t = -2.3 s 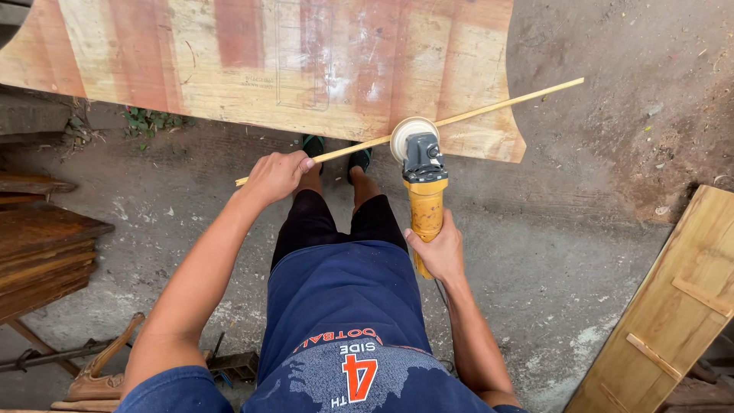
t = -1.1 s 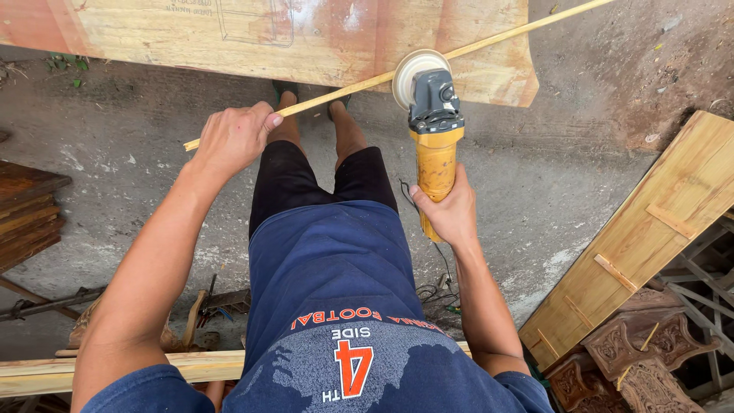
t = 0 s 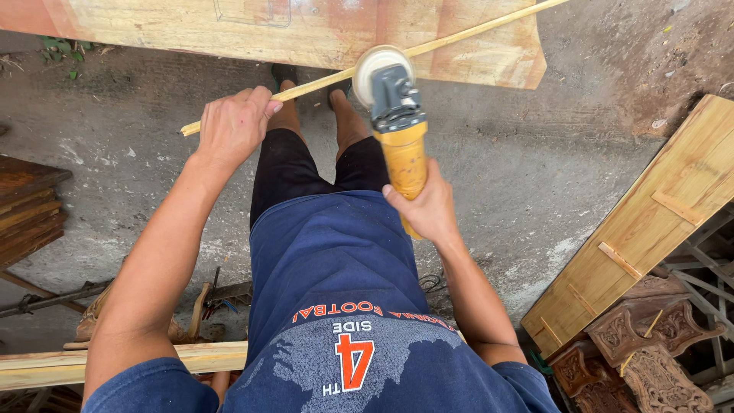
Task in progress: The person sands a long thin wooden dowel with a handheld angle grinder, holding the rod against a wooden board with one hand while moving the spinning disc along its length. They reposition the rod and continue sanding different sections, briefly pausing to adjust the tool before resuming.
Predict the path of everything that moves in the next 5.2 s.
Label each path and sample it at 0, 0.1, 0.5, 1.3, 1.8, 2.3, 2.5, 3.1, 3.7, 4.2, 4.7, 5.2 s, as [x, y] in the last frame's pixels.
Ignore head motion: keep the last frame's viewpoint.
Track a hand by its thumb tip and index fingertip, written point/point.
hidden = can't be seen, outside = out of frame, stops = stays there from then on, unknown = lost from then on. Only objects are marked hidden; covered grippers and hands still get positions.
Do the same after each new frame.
long thin wooden dowel: [350, 73] [385, 59] [376, 63] [389, 49] [393, 53] [392, 52] [390, 51] [389, 53] [366, 64] [381, 55] [387, 50] [396, 51]
yellow angle grinder: [399, 138] [371, 145] [432, 127] [450, 128] [382, 143] [383, 141] [477, 107] [373, 149] [416, 131] [449, 118] [492, 115] [380, 140]
left hand: [279, 102]/[259, 109] [278, 101]/[259, 108] [276, 101]/[256, 107] [276, 96]/[261, 95] [284, 101]/[270, 108] [282, 102]/[265, 109] [280, 99]/[262, 107] [269, 99]/[252, 100] [266, 101]/[249, 102] [259, 99]/[242, 100] [258, 91]/[247, 88] [269, 89]/[255, 90]
right hand: [386, 189]/[411, 166] [370, 196]/[395, 167] [408, 176]/[434, 152] [419, 180]/[443, 157] [378, 193]/[402, 161] [381, 191]/[405, 159] [443, 157]/[465, 134] [369, 198]/[391, 165] [395, 182]/[421, 160] [416, 167]/[441, 148] [450, 161]/[479, 146] [374, 191]/[399, 163]

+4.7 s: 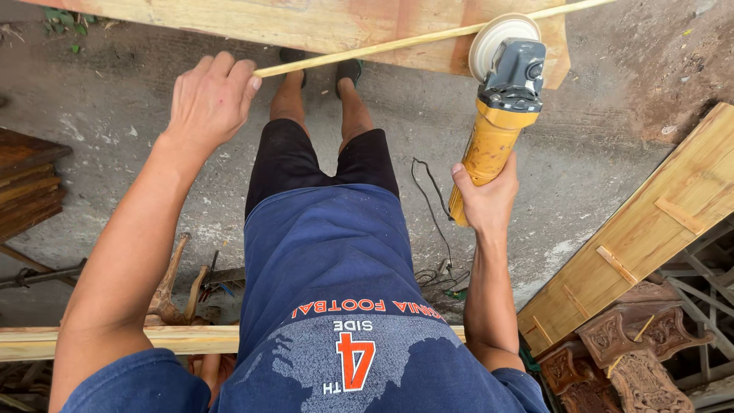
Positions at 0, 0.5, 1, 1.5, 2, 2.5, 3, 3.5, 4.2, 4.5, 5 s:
long thin wooden dowel: [396, 44] [405, 45] [411, 49] [409, 49] [403, 50] [416, 48] [372, 51] [369, 44] [344, 52] [369, 41] outside
yellow angle grinder: [501, 118] [384, 138] [393, 139] [391, 141] [381, 137] [394, 136] [423, 124] [483, 116] [397, 127] [450, 112] [535, 114]
left hand: [258, 80]/[246, 77] [269, 80]/[255, 80] [266, 85]/[252, 84] [265, 86]/[252, 84] [260, 88]/[245, 90] [251, 89]/[238, 90] [241, 87]/[232, 83] [209, 93]/[203, 90] [199, 95]/[194, 94] [207, 90]/[200, 87] [224, 30]/[209, 11]
right hand: [455, 164]/[485, 149] [375, 191]/[402, 163] [382, 192]/[409, 162] [380, 192]/[407, 164] [372, 190]/[400, 160] [381, 186]/[408, 161] [398, 174]/[427, 153] [440, 164]/[469, 144] [382, 176]/[410, 150] [421, 161]/[447, 144] [478, 161]/[490, 139]

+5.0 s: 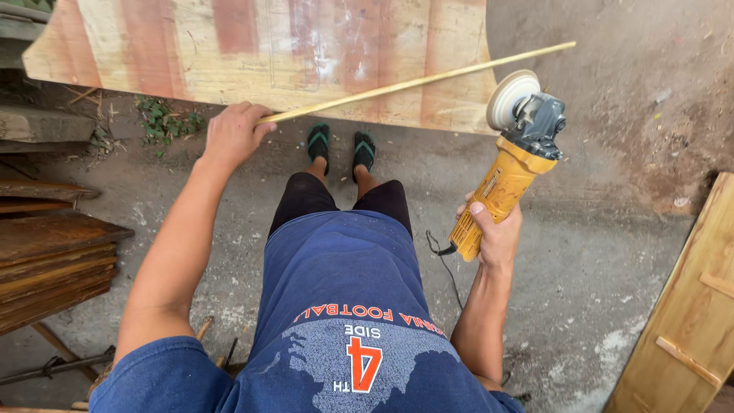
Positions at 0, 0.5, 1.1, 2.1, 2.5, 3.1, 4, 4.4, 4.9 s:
long thin wooden dowel: [407, 84] [402, 93] [403, 106] [383, 116] [398, 117] [360, 135] [395, 113] [407, 110] [375, 120]
yellow angle grinder: [515, 163] [462, 159] [359, 183] [425, 162] [385, 179] [405, 174] [456, 166] [370, 183] [417, 174]
left hand: [279, 122]/[271, 112] [288, 128]/[282, 124] [294, 140]/[283, 143] [280, 150]/[268, 152] [267, 164]/[254, 167] [263, 167]/[251, 171] [276, 144]/[268, 144] [291, 142]/[286, 136] [292, 145]/[285, 142]
right hand: [475, 203]/[485, 188] [433, 201]/[438, 188] [352, 224]/[375, 205] [404, 200]/[427, 188] [380, 219]/[403, 196] [398, 214]/[420, 194] [431, 207]/[453, 193] [361, 224]/[384, 201] [394, 212]/[418, 198]

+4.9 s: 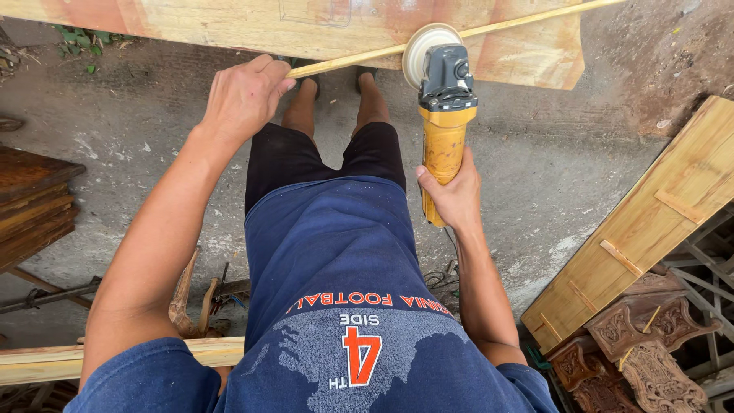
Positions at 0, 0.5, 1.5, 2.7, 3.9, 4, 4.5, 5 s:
long thin wooden dowel: [399, 48] [420, 42] [413, 40] [430, 42] [428, 49] [393, 57] [375, 62] [356, 67]
yellow angle grinder: [446, 122] [471, 115] [463, 122] [397, 132] [408, 133] [445, 126] [424, 133] [409, 130]
left hand: [291, 81]/[281, 76] [280, 83]/[272, 78] [291, 83]/[290, 74] [304, 87]/[297, 82] [278, 90]/[275, 81] [277, 90]/[276, 82] [269, 92]/[268, 84] [263, 96]/[262, 86]
right hand: [418, 168]/[443, 150] [442, 161]/[463, 139] [433, 172]/[455, 152] [393, 184]/[416, 153] [398, 185]/[425, 158] [423, 174]/[448, 155] [410, 182]/[436, 157] [401, 182]/[427, 154]

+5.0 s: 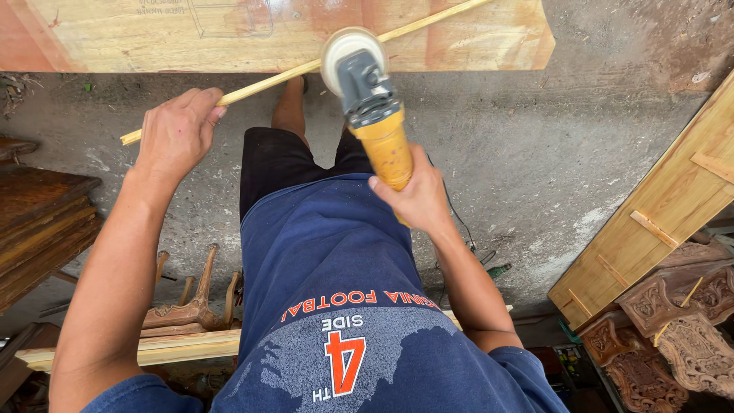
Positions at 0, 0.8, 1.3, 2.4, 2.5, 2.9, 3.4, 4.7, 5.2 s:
long thin wooden dowel: [315, 64] [341, 53] [324, 60] [369, 40] [377, 36] [339, 46] [377, 34] [374, 31] [367, 37]
yellow angle grinder: [377, 125] [406, 121] [382, 121] [465, 100] [475, 99] [405, 121] [361, 133] [360, 126] [457, 98]
left hand: [222, 107]/[220, 97] [219, 107]/[219, 102] [215, 106]/[212, 106] [221, 102]/[225, 112] [228, 99]/[233, 109] [266, 81]/[260, 85] [282, 84]/[271, 82] [275, 85]/[261, 84] [280, 87]/[264, 91]
right hand: [374, 180]/[400, 148] [393, 174]/[419, 148] [379, 176]/[405, 142] [429, 153]/[456, 131] [434, 153]/[460, 133] [386, 177]/[410, 154] [357, 189]/[382, 156] [357, 182]/[382, 152] [422, 154]/[449, 127]

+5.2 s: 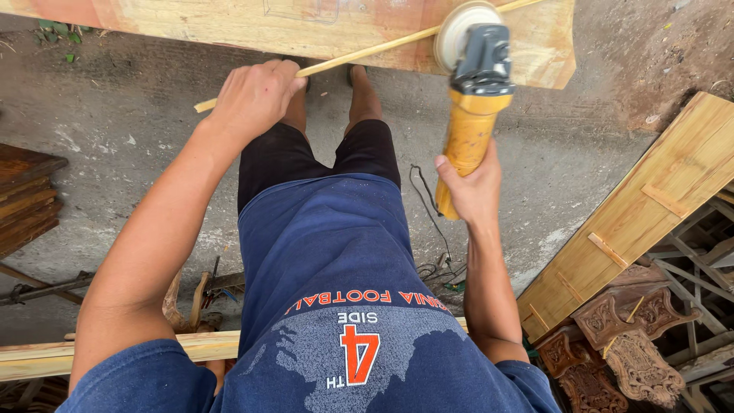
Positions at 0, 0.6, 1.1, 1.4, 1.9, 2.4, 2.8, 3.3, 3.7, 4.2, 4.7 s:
long thin wooden dowel: [396, 42] [399, 38] [375, 55] [348, 61] [347, 62] [371, 52] [376, 48] [374, 41] [387, 19] [389, 11] [409, 16]
yellow angle grinder: [476, 109] [511, 102] [420, 132] [396, 133] [394, 130] [419, 123] [481, 111] [432, 109] [554, 123] [525, 91] [402, 111]
left hand: [305, 79]/[287, 82] [291, 75]/[283, 69] [274, 87]/[275, 75] [275, 84]/[274, 73] [266, 87]/[266, 77] [257, 85]/[257, 76] [253, 88]/[254, 76] [248, 83]/[248, 72] [258, 60]/[247, 46] [275, 57]/[255, 47] [260, 67]/[254, 63]
right hand: [438, 158]/[464, 136] [470, 147]/[490, 130] [401, 182]/[428, 159] [387, 182]/[413, 153] [388, 182]/[414, 154] [405, 174]/[431, 149] [445, 156]/[468, 142] [417, 159]/[443, 133] [505, 156]/[518, 141] [480, 135]/[489, 121] [383, 161]/[406, 141]

